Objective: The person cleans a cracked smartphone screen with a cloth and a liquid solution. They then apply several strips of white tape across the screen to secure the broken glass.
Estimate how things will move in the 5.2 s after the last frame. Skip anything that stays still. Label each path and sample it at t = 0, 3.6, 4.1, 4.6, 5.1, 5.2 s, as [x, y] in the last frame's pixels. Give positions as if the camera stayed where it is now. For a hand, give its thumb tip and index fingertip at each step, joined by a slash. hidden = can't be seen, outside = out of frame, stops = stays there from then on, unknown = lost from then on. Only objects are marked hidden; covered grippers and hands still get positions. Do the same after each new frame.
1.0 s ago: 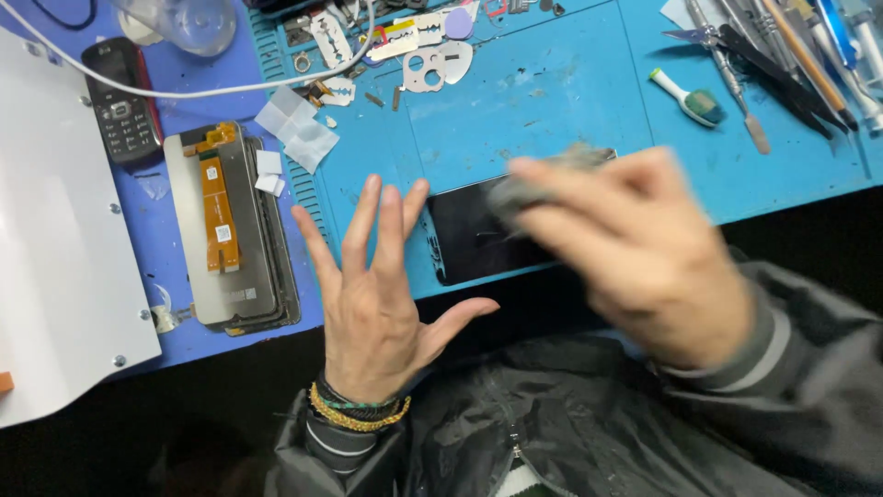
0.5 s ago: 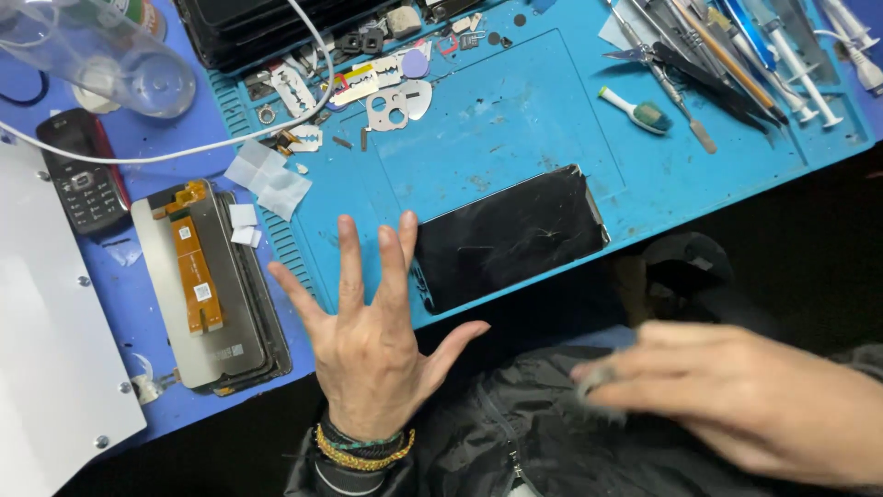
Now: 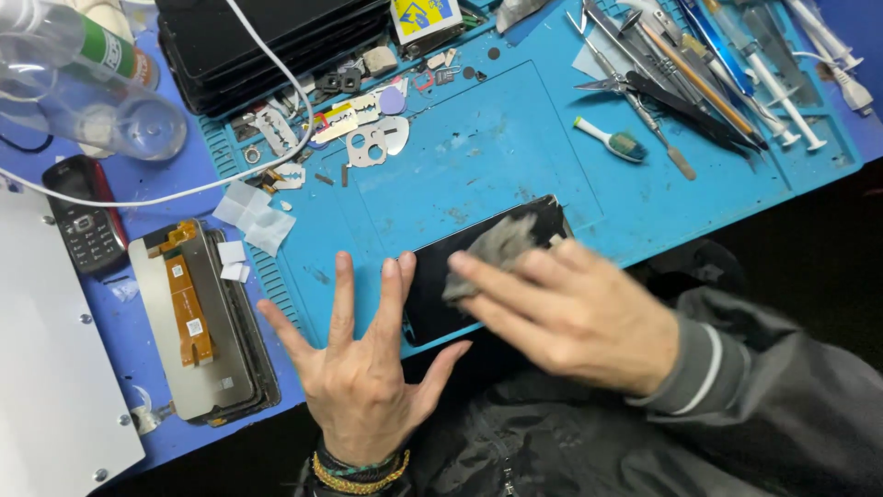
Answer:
grey cleaning cloth: [493, 255] [637, 15] stops
roll of white masking tape: hidden hidden [385, 303] [377, 314] [402, 305] [402, 306]
left hand: [463, 335]/[402, 264] [395, 390]/[363, 329] [330, 462]/[224, 403] [367, 426]/[308, 406] [389, 390]/[332, 372] [373, 384]/[347, 386]

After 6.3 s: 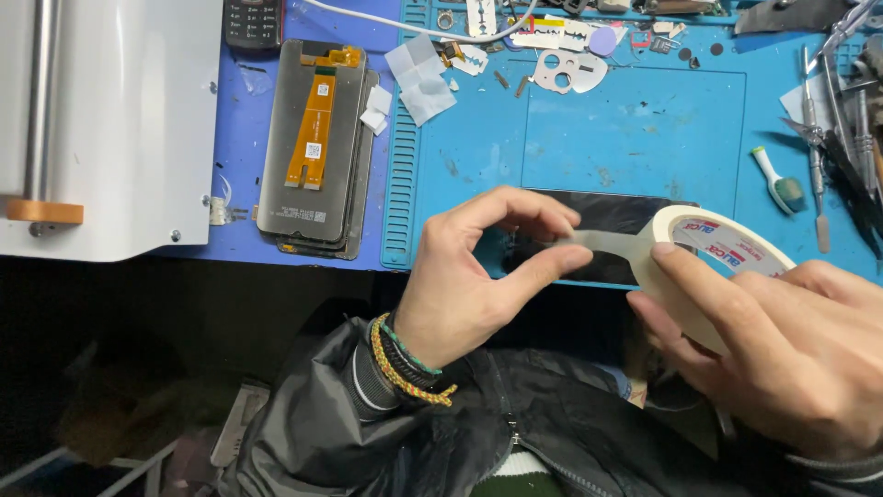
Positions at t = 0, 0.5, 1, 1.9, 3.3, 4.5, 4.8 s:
roll of white masking tape: [713, 276] [754, 299] [793, 248] [765, 248] [763, 245] [773, 228] [769, 221]
strip of white tape: [607, 244] [600, 261] [602, 219] [591, 194] [588, 194] [591, 208] [590, 208]
left hand: [571, 254]/[563, 236] [514, 235]/[505, 240] [508, 202]/[507, 205] [508, 186]/[504, 186] [504, 180]/[501, 181] [601, 322]/[538, 202] [707, 357]/[653, 200]
right hand: [659, 282]/[671, 244] [704, 315]/[696, 264] [754, 270]/[723, 235] [742, 263]/[674, 232] [720, 257]/[676, 235] [740, 241]/[673, 219] [735, 256]/[680, 211]

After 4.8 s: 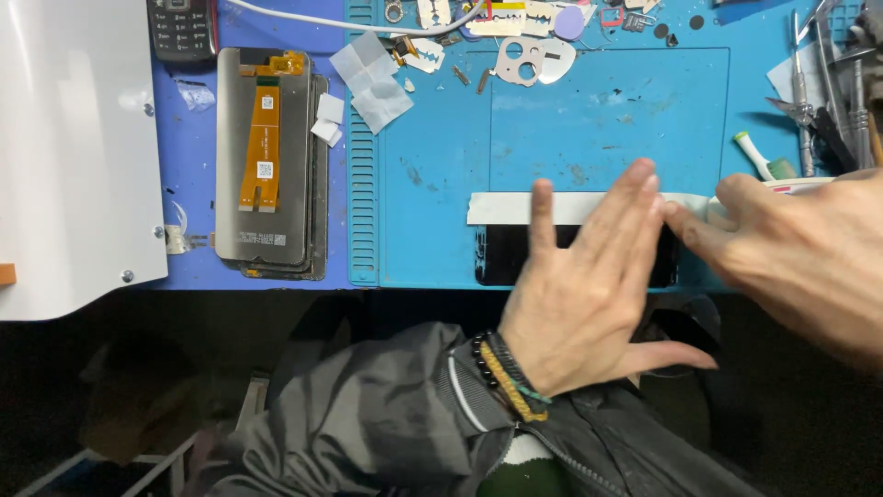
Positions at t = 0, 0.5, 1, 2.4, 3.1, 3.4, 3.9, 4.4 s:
roll of white masking tape: [780, 200] [772, 195] [881, 176] [852, 166] [804, 283] [773, 283] [714, 332] [830, 263]
strip of white tape: [573, 208] [570, 205] [567, 203] [541, 184] [598, 202] stops
strip of white tape: hidden hidden hidden hidden hidden hidden [600, 330] [615, 267]
left hand: [708, 362]/[645, 190] [699, 343]/[660, 187] [725, 362]/[650, 229] [694, 168]/[681, 177] [701, 268]/[670, 227] [667, 304]/[652, 287] [571, 326]/[544, 342] [502, 254]/[482, 285]
right hand: [741, 240]/[679, 191] [730, 180]/[773, 222] [730, 183]/[762, 201] [737, 185]/[732, 180] [737, 318]/[766, 245] [681, 319]/[688, 263] [663, 370]/[628, 325] [742, 317]/[693, 248]

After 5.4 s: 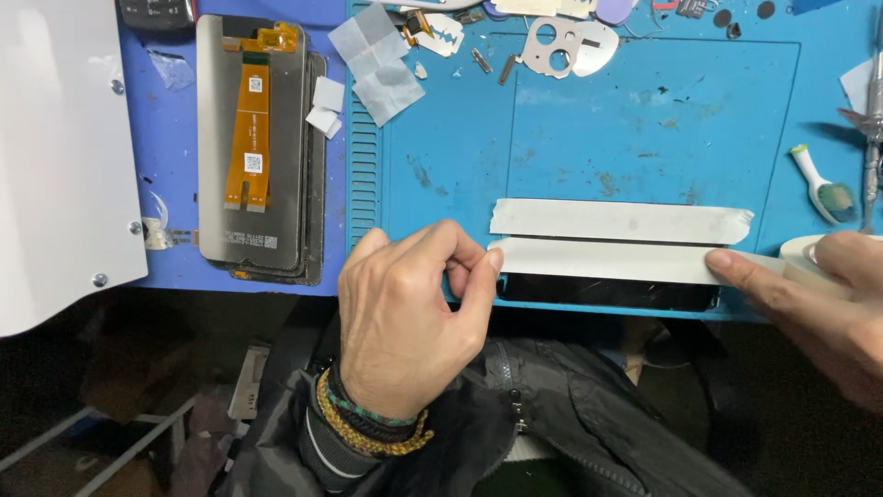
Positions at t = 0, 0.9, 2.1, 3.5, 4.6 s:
roll of white masking tape: [835, 262] [828, 262] [826, 265] [852, 269] hidden
left hand: [488, 252]/[469, 285] [484, 254]/[467, 285] [486, 256]/[467, 289] [550, 359]/[544, 281] [720, 393]/[727, 253]
right hand: [776, 288]/[715, 247] [771, 286]/[704, 245] [781, 276]/[706, 233] [792, 280]/[716, 232] [788, 253]/[840, 286]

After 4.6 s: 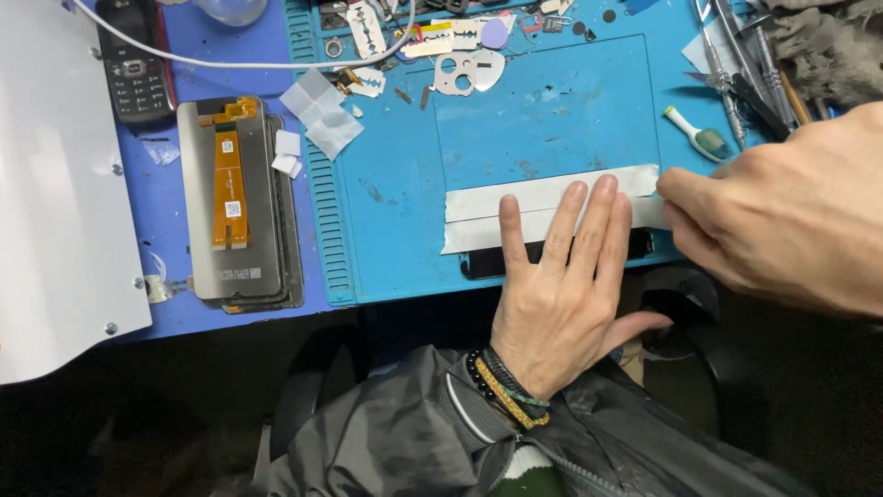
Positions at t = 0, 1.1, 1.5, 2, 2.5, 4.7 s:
roll of white masking tape: hidden [842, 156] [853, 156] [799, 164] [779, 211] [761, 233]
strip of white tape: [545, 225] [493, 230] [491, 227] [488, 226] [546, 235] [546, 235]
left hand: [667, 323]/[622, 195] [639, 199]/[634, 196] [642, 187]/[646, 178] [643, 188]/[644, 181] [641, 198]/[643, 187] [441, 276]/[429, 304]
right hand: [677, 190]/[725, 206] [700, 191]/[734, 199] [695, 181]/[740, 198] [696, 186]/[709, 191] [699, 252]/[662, 220] [724, 281]/[682, 244]

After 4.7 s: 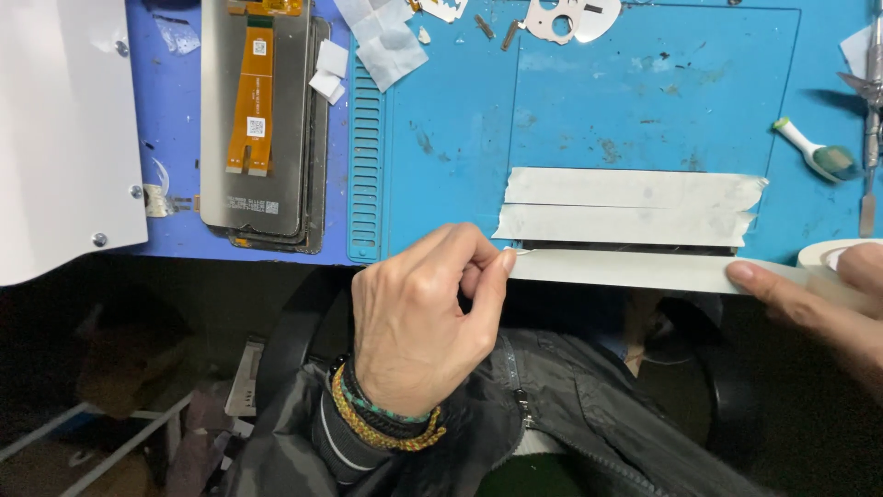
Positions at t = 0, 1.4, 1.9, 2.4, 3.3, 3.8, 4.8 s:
roll of white masking tape: [844, 265] hidden hidden [855, 251] [831, 255] [824, 259] [822, 262]
strip of white tape: [624, 269] [658, 275] [642, 283] [633, 269] [609, 267] stops
left hand: [497, 254]/[479, 285] [501, 247]/[493, 230] [488, 250]/[480, 245] [505, 259]/[484, 196] [492, 255]/[472, 172] [491, 250]/[467, 155] [489, 252]/[467, 160]

